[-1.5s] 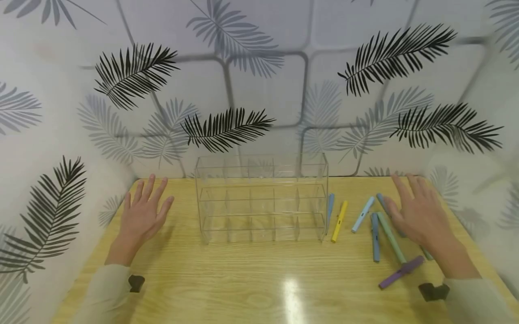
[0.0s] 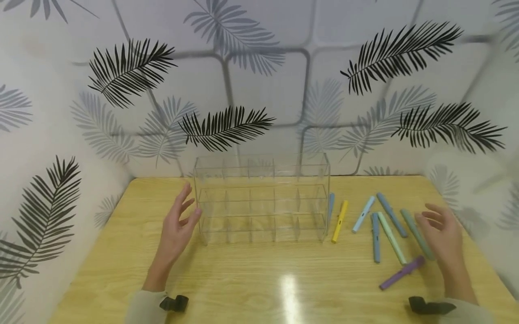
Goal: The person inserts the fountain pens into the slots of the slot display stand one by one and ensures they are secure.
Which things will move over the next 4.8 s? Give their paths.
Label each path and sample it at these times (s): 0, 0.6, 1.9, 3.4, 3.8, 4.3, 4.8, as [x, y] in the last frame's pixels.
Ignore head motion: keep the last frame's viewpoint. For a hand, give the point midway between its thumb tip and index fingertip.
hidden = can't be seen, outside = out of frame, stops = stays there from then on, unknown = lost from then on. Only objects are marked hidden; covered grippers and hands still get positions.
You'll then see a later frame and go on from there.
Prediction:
teal green fountain pen: [417, 234] [417, 234] [416, 230] [398, 209] [390, 205] [374, 200] [339, 189]
left hand: [201, 194] [210, 205] stops
right hand: [408, 204] [403, 213] [403, 218] [387, 196] [383, 191] [369, 187] [341, 173]

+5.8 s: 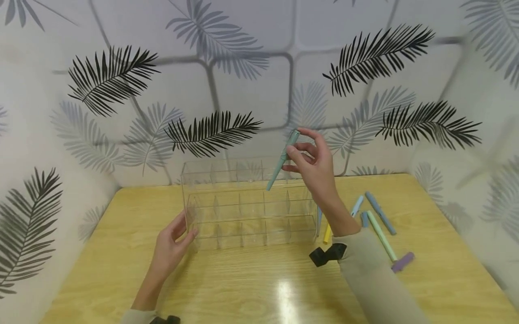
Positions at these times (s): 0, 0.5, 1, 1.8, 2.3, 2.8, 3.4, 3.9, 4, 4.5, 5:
teal green fountain pen: [283, 160] [264, 143] [245, 143] [232, 161] stops
right hand: [292, 141] [275, 126] [256, 127] [244, 144] [248, 147] [251, 146] [278, 150] [313, 171] [318, 174] [342, 180] [364, 184]

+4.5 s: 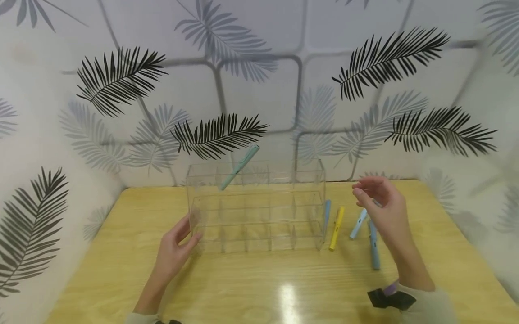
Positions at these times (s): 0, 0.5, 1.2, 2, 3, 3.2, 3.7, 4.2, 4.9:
blue fountain pen: [389, 221] [389, 221] [389, 221] [388, 219] [386, 205] [380, 201] [373, 200] [366, 202] [360, 202]
right hand: [350, 186] [372, 190] [380, 205] [379, 211] [375, 197] [371, 195] [362, 191] [355, 189] [358, 182]

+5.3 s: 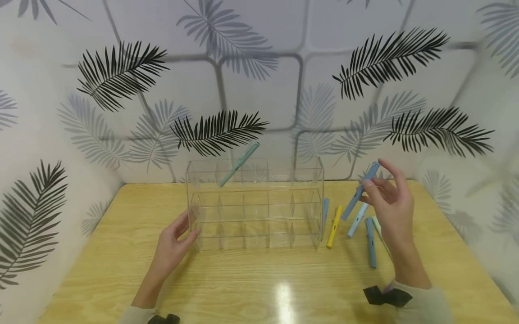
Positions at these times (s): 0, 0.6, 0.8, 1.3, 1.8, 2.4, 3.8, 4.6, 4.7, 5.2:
blue fountain pen: [360, 191] [342, 176] [332, 170] [308, 149] [284, 146] [264, 161] stops
right hand: [363, 172] [349, 158] [341, 152] [321, 133] [297, 130] [277, 145] [320, 150] [355, 190] [359, 193] [372, 204]

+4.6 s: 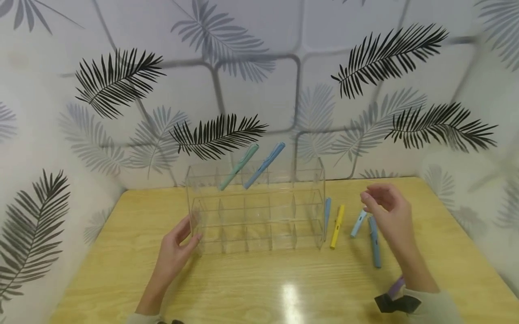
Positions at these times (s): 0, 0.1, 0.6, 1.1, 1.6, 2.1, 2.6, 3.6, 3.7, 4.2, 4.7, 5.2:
pale mint green fountain pen: [391, 242] [391, 242] [391, 242] [391, 242] [390, 240] [394, 239] [403, 227] [385, 213] [381, 210] [356, 182] [333, 155] [313, 146]
right hand: [357, 190] [362, 193] [375, 204] [376, 214] [375, 219] [377, 216] [386, 203] [384, 187] [382, 186] [364, 161] [346, 138] [327, 130]

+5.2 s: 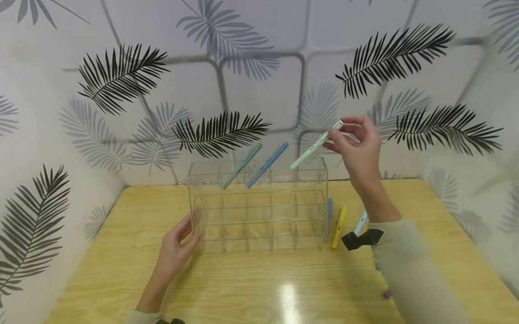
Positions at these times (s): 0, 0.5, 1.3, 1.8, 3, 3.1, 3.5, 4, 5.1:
pale mint green fountain pen: [316, 145] [299, 155] [293, 163] stops
right hand: [330, 130] [312, 138] [306, 146] [308, 145] [360, 181] [363, 185] [368, 194] [362, 200] [365, 204]

